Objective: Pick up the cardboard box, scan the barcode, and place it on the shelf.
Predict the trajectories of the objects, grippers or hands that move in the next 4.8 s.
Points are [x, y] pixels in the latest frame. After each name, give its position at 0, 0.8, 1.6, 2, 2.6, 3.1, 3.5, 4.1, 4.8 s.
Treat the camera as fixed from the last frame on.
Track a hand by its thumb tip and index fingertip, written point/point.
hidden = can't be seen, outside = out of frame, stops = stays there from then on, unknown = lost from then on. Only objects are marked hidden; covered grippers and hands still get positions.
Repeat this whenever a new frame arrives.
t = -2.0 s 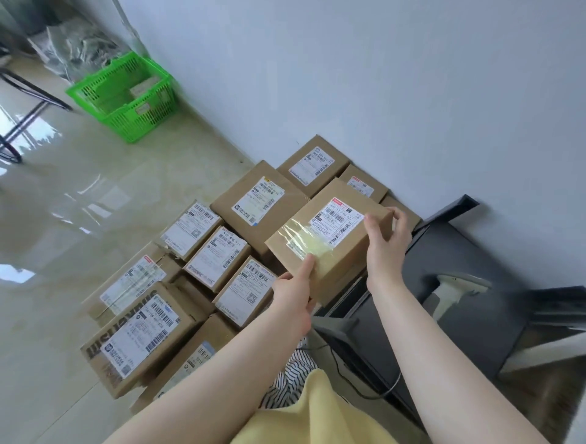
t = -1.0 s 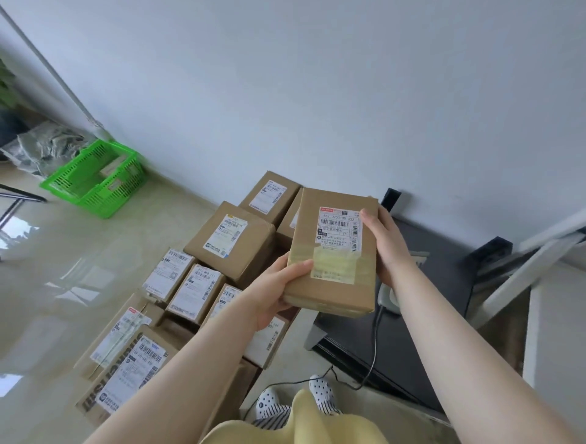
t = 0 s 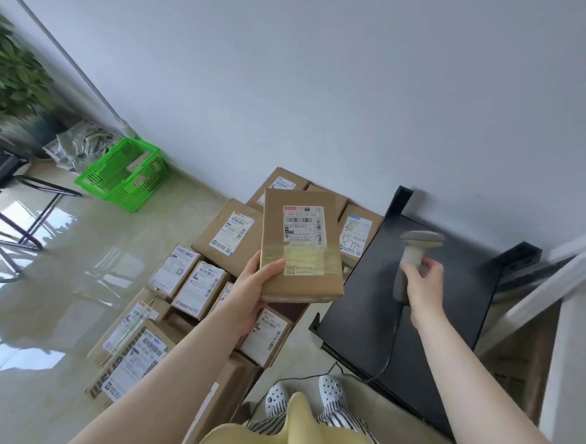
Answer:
cardboard box with yellow tape over its label: [302, 244] [299, 244] [300, 239] [302, 239] [292, 240] [312, 244] [318, 252] [343, 438] outside
gray corded barcode scanner: [413, 256] [370, 251] [336, 239] [334, 241] [408, 263] [404, 285] [407, 287] [412, 293] [412, 293]
left hand: [285, 267]/[284, 253] [278, 267]/[278, 241] [292, 261]/[273, 239] [294, 262]/[274, 241] [281, 262]/[262, 245] [301, 270]/[286, 248] [307, 284]/[291, 259] outside/[313, 430] outside
right hand: [403, 262]/[415, 260] [382, 258]/[379, 259] [340, 231]/[321, 244] [335, 231]/[319, 246] [398, 257]/[413, 268] [389, 290]/[405, 300] [396, 288]/[419, 300] outside/[361, 440] outside

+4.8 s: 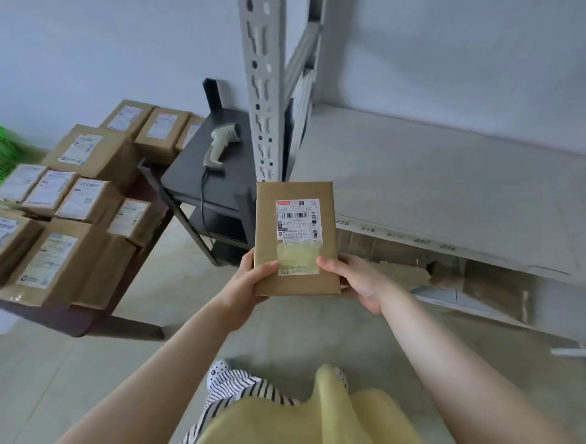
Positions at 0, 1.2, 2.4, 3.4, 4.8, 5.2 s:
cardboard box with yellow tape over its label: [297, 238] outside outside outside hidden hidden
left hand: [280, 267]/[274, 247] outside/[560, 193] outside outside [300, 292]/[295, 288] [217, 249]/[214, 248]
right hand: [315, 260]/[312, 260] outside outside outside [346, 255]/[343, 258] [244, 219]/[244, 223]

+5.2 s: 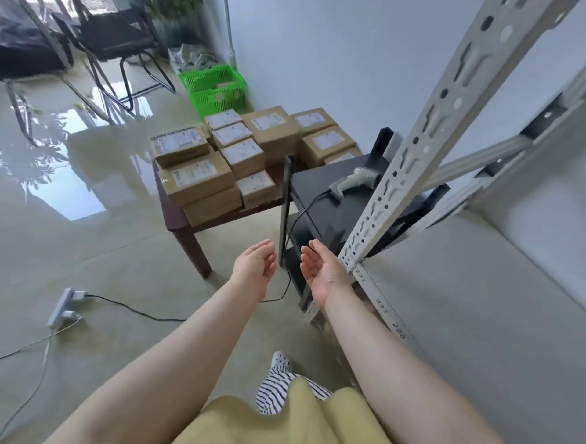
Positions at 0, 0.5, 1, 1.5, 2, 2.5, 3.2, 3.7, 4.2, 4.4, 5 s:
gray corded barcode scanner: [353, 181] [353, 181] [353, 181] [353, 181] [353, 181] [353, 181] [353, 181] [353, 181] [353, 181] [355, 179] [367, 187]
large square cardboard box with orange-and-blue-marked label: [271, 128] [271, 128] [271, 128] [271, 128] [270, 127] [272, 103] [302, 83] [321, 104] [321, 122] stops
left hand: [274, 246]/[272, 243] [260, 157]/[260, 155] [272, 114]/[273, 113] [268, 109]/[260, 106] [264, 119]/[254, 112] [264, 93]/[253, 85] [280, 56]/[284, 73] [299, 84]/[295, 82] [302, 109]/[302, 102] [300, 110]/[301, 103] [303, 104]/[302, 101]
right hand: [310, 242]/[308, 245] [297, 147]/[295, 151] [307, 115]/[303, 122] [284, 121]/[286, 135] [272, 128]/[275, 146] [276, 105]/[279, 124] [314, 81]/[316, 97] [332, 106]/[331, 122] [336, 129]/[333, 140] [359, 161]/[362, 169] [355, 171]/[367, 182]

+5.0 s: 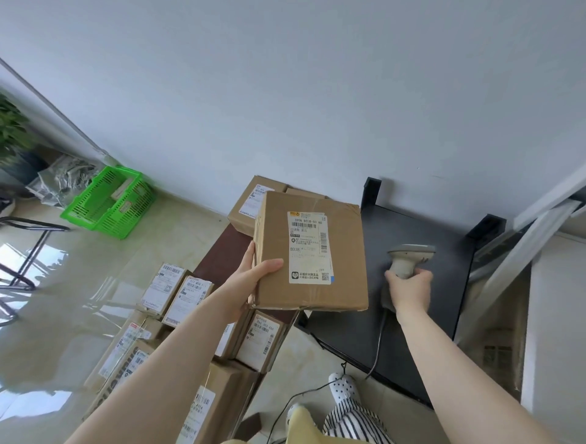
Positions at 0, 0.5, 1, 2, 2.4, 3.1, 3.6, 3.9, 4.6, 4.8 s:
gray corded barcode scanner: [403, 266] [396, 229] [378, 241] [335, 242] [355, 234] [398, 264] stops
large square cardboard box with orange-and-blue-marked label: [310, 251] [308, 251] [307, 252] [304, 250] [304, 251] [304, 248] [295, 232] [294, 261] outside outside
left hand: [284, 264]/[266, 238] [279, 261]/[264, 237] [283, 259]/[257, 236] [285, 260]/[258, 237] [284, 260]/[258, 236] [275, 261]/[262, 241] [266, 251]/[260, 241] [256, 294]/[248, 256] outside outside
right hand: [388, 272]/[410, 274] [398, 234]/[388, 240] [382, 254]/[380, 253] [328, 234]/[312, 248] [347, 228]/[340, 240] [387, 265]/[400, 271] [392, 249]/[415, 258] [342, 264]/[337, 259] outside outside

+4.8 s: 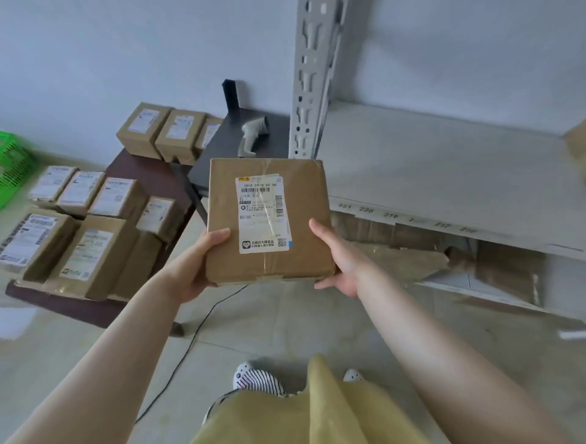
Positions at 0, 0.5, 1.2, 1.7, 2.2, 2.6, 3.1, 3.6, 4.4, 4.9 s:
large square cardboard box with orange-and-blue-marked label: [267, 218] [458, 227] [569, 164] outside outside outside outside outside hidden hidden
left hand: [230, 234]/[239, 227] [431, 243]/[403, 234] [544, 163]/[506, 175] [556, 146]/[556, 161] outside/[550, 140] outside/[566, 132] outside/[568, 131] [536, 151]/[519, 159] [291, 232]/[290, 230] [195, 193]/[194, 191]
right hand: [306, 220]/[311, 226] [501, 231]/[480, 235] outside/[583, 191] outside outside outside outside [585, 163]/[558, 182] [346, 206]/[345, 211] [236, 168]/[235, 174]

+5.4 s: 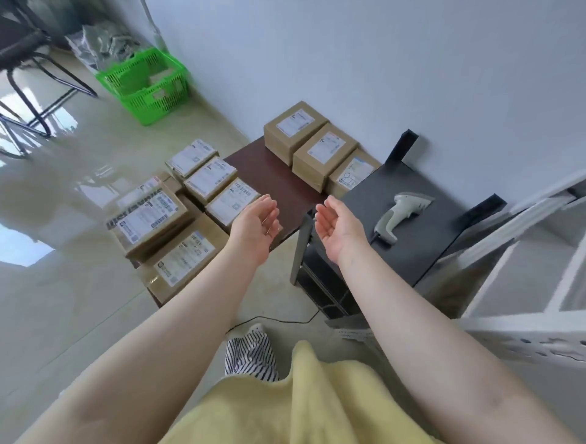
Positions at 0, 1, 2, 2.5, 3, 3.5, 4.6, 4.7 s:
gray corded barcode scanner: [401, 211] [401, 211] [401, 211] [401, 211] [401, 211] [403, 208] [366, 139] [366, 140]
small cardboard box with red-marked white label: [325, 152] [325, 152] [309, 166] [309, 134] [333, 136] [327, 143] [305, 135] [304, 134]
left hand: [273, 200]/[271, 198] [304, 141]/[290, 148] [297, 162]/[286, 162] [300, 125]/[277, 136] [322, 133]/[305, 130] [320, 139]/[301, 136] [293, 128]/[281, 123] [293, 127]/[282, 124]
right hand: [325, 197]/[321, 202] [325, 158]/[324, 177] [311, 171]/[317, 189] [322, 140]/[326, 146] [342, 148]/[343, 154] [387, 200]/[415, 213] [367, 135]/[358, 146] [367, 135]/[360, 147]

